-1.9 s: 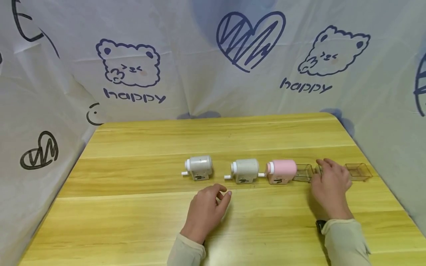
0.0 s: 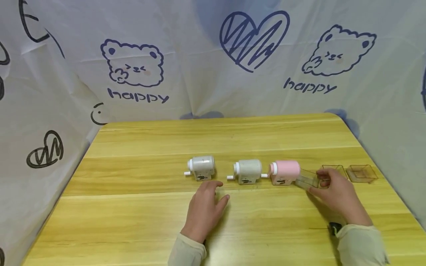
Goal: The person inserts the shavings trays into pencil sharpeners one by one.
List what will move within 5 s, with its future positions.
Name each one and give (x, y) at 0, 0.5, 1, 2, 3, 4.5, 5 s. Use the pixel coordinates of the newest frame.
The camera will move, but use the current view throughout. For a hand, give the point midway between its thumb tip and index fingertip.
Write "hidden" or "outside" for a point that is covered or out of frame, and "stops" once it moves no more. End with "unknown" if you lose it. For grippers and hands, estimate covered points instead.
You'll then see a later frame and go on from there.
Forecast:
gray pencil sharpener: (202, 168) (202, 168) (205, 167) (206, 173) (222, 193) stops
clear gray shavings tray: (307, 180) (305, 189) (302, 193) (291, 200) (280, 202) (255, 200) (250, 199)
left hand: (224, 187) (209, 173) (203, 167) (200, 172) (216, 187) stops
right hand: (305, 179) (303, 187) (300, 191) (290, 197) (279, 198) (255, 196) (251, 195)

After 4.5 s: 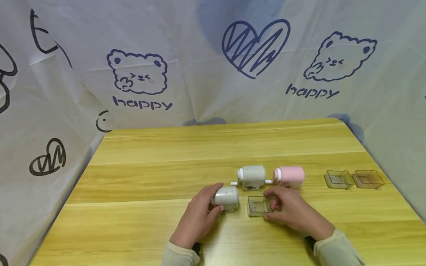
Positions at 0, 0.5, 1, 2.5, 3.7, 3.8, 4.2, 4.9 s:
clear gray shavings tray: (259, 206) (255, 205) (250, 205) (244, 206) stops
right hand: (260, 202) (255, 201) (251, 201) (245, 201) (246, 201) (246, 201) (246, 201) (244, 198)

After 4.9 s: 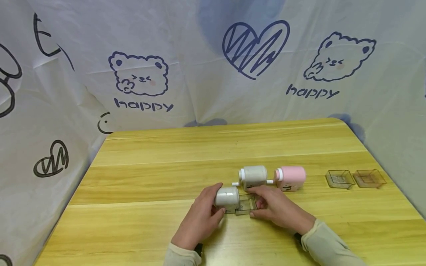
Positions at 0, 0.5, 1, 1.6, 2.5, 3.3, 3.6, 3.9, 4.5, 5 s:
right hand: (245, 198) (247, 199) (245, 198) (243, 199) (241, 197) (240, 196) (238, 197) (237, 198) stops

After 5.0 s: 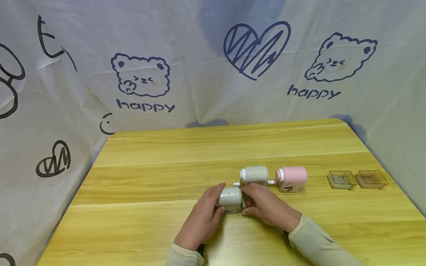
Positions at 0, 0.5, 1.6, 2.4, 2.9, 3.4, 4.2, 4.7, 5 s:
gray pencil sharpener: (230, 199) (231, 199) hidden hidden (230, 199) (230, 199) (211, 188) (211, 187) (207, 186)
right hand: (237, 200) (237, 198) (234, 198) (232, 197) (231, 196) (230, 196) (273, 199) (310, 169) (331, 164)

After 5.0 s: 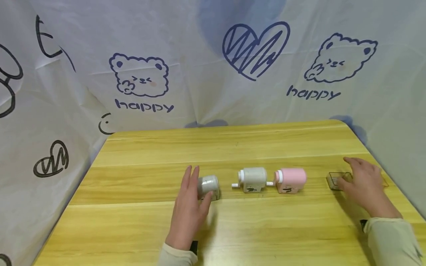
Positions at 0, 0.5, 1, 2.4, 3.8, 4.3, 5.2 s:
pale gray-green pencil sharpener: (253, 180) (253, 180) (253, 180) (253, 180) (247, 193) (246, 202) (247, 202)
clear gray-green shavings tray: (337, 181) (338, 182) (339, 182) (312, 213) (308, 211) (303, 211) (290, 211)
left hand: (205, 177) (226, 182) (237, 185) (244, 179) (240, 186) (239, 196) (241, 195)
right hand: (331, 166) (329, 169) (334, 178) (308, 206) (304, 206) (300, 205) (286, 205)

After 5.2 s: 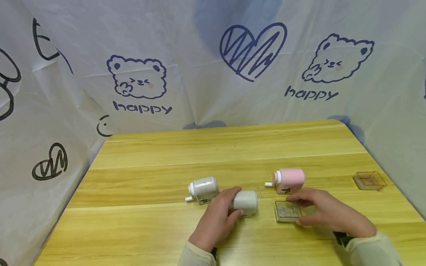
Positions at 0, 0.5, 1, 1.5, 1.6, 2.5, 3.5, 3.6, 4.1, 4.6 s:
clear gray-green shavings tray: (288, 211) (279, 212) (273, 210) (269, 208) (268, 208) (265, 209) (263, 208) stops
right hand: (285, 205) (276, 207) (270, 206) (267, 204) (266, 205) (261, 205) (258, 203) stops

